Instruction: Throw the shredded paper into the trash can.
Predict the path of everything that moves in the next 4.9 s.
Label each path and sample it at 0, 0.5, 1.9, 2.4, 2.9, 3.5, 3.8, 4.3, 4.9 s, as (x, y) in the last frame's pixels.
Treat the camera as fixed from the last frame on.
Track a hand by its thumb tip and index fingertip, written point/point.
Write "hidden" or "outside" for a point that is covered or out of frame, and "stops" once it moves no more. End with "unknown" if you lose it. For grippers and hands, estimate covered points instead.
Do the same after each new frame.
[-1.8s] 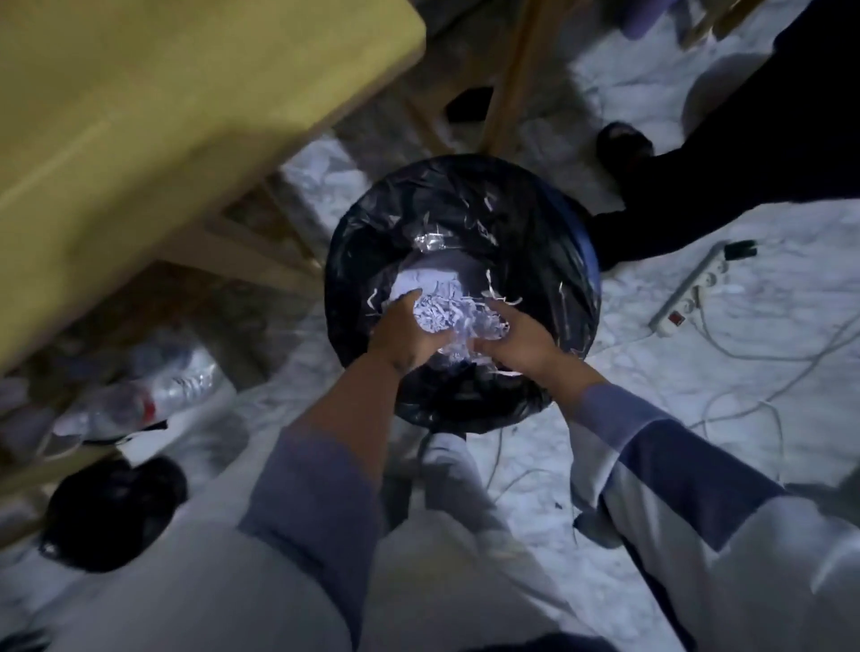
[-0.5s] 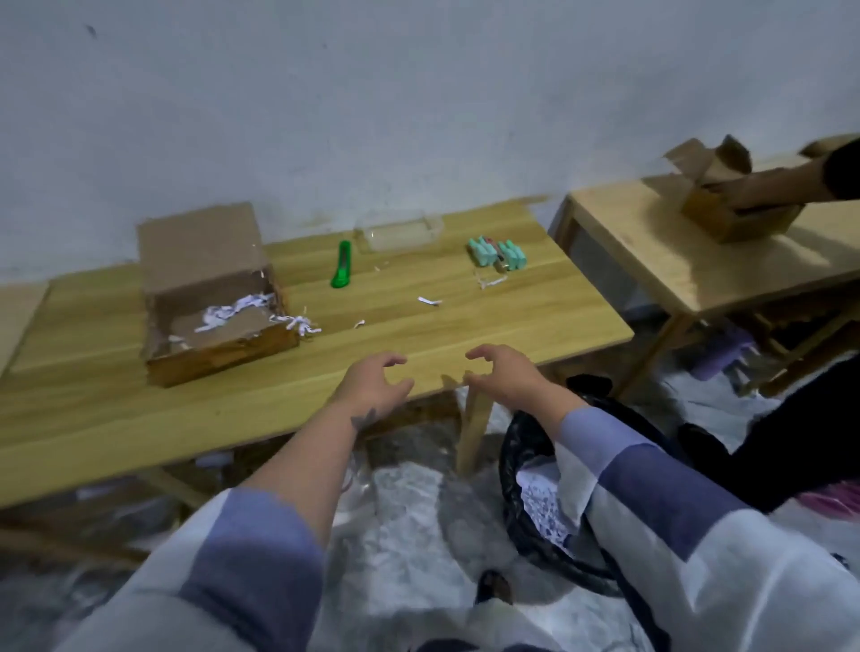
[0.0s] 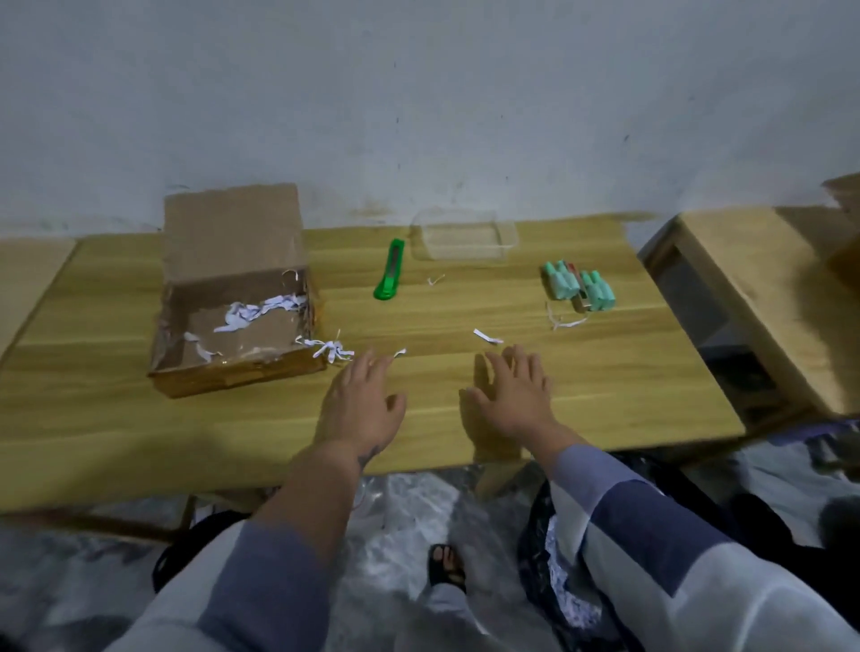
small bunch of white paper scraps: (327, 350) (327, 350) (342, 330) (330, 346) (403, 349) (430, 340) (468, 337) (530, 344) (649, 369)
left hand: (402, 387)/(388, 352) (411, 341)/(393, 314) (334, 326)/(335, 306) (300, 340)/(299, 332) (299, 340)/(300, 328) (314, 330)/(295, 305) (400, 350)/(397, 311) (527, 347)/(509, 313) (649, 359)/(647, 335)
right hand: (471, 385)/(489, 352) (437, 308)/(437, 278) (369, 345)/(363, 332) (332, 351)/(333, 349) (409, 352)/(399, 330) (387, 357)/(390, 335) (445, 362)/(440, 352) (551, 360)/(547, 341) (676, 377)/(667, 352)

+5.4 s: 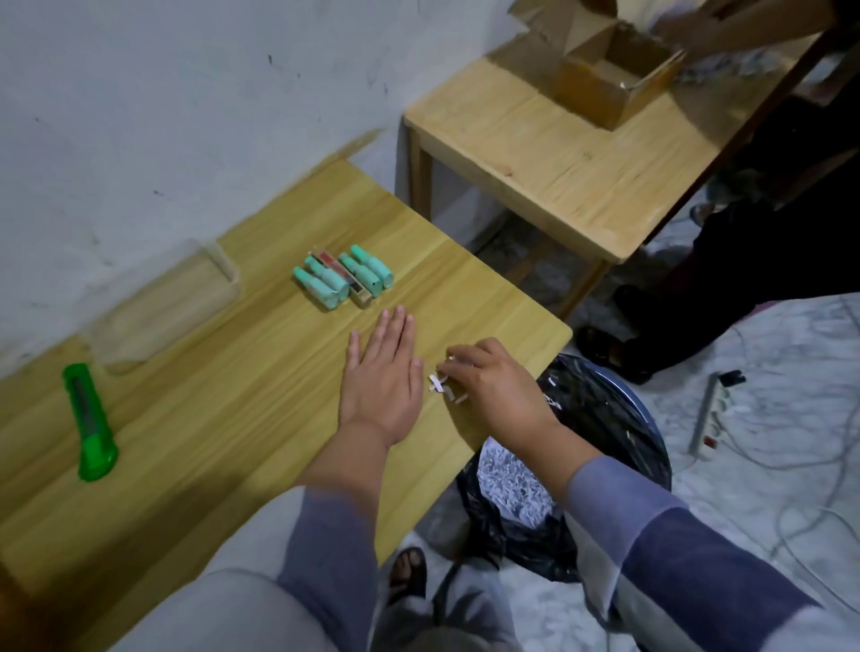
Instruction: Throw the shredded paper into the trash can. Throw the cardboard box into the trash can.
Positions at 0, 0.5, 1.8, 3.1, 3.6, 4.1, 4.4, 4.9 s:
small bunch of white paper scraps: (443, 384) (566, 393) hidden hidden hidden hidden hidden hidden
brown cardboard box with lid: hidden hidden hidden outside outside (237, 421) (471, 385) (642, 395)
left hand: (416, 355)/(405, 311) (423, 357)/(406, 314) (430, 362)/(407, 314) outside outside outside (401, 551)/(344, 453) (670, 476)/(631, 413)
right hand: (465, 395)/(448, 372) (586, 399)/(573, 383) (572, 407)/(567, 397) outside outside (223, 378)/(225, 316) (574, 354)/(586, 299) (841, 405)/(817, 392)

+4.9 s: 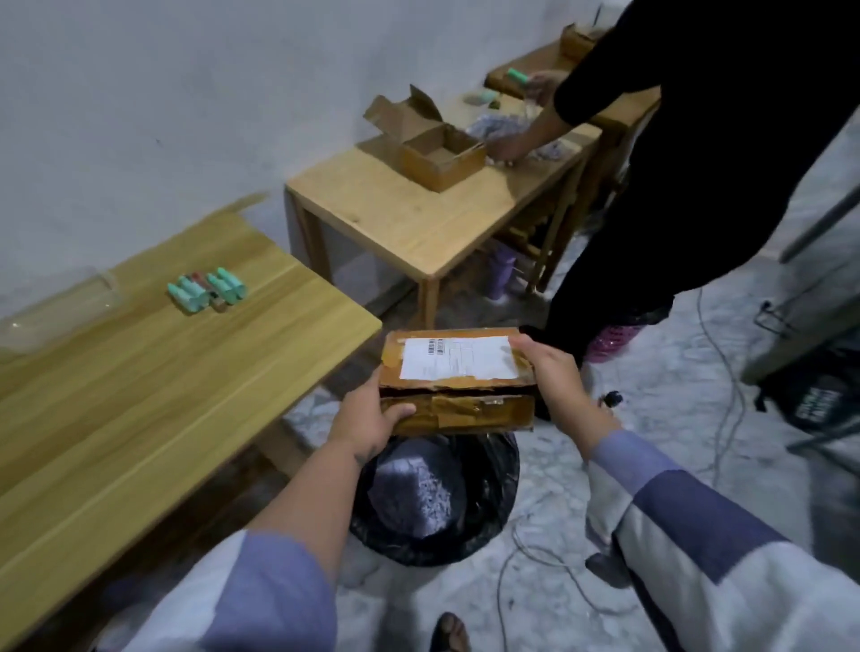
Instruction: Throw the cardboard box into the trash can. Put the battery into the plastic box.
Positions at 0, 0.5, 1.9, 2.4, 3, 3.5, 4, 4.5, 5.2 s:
brown cardboard box with lid: (457, 379) (449, 442) (412, 492) (412, 492) (412, 492) hidden hidden hidden hidden
bunch of mint-green batteries: (206, 289) (206, 289) (206, 289) (206, 289) (196, 287) (143, 252) (37, 312) (42, 315) (43, 321)
left hand: (412, 405)/(394, 366) (415, 461)/(392, 410) (306, 373)/(299, 352) (98, 338)/(79, 318) (41, 316)/outside (47, 312)/outside (57, 329)/outside (51, 323)/outside (51, 325)/outside
right hand: (515, 344)/(509, 340) (494, 435)/(500, 408) (363, 360)/(360, 344) (202, 315)/(219, 293) (173, 304)/(203, 275) (131, 270)/(139, 241) (35, 320)/(27, 300) (50, 325)/(44, 295) (55, 315)/(55, 298)

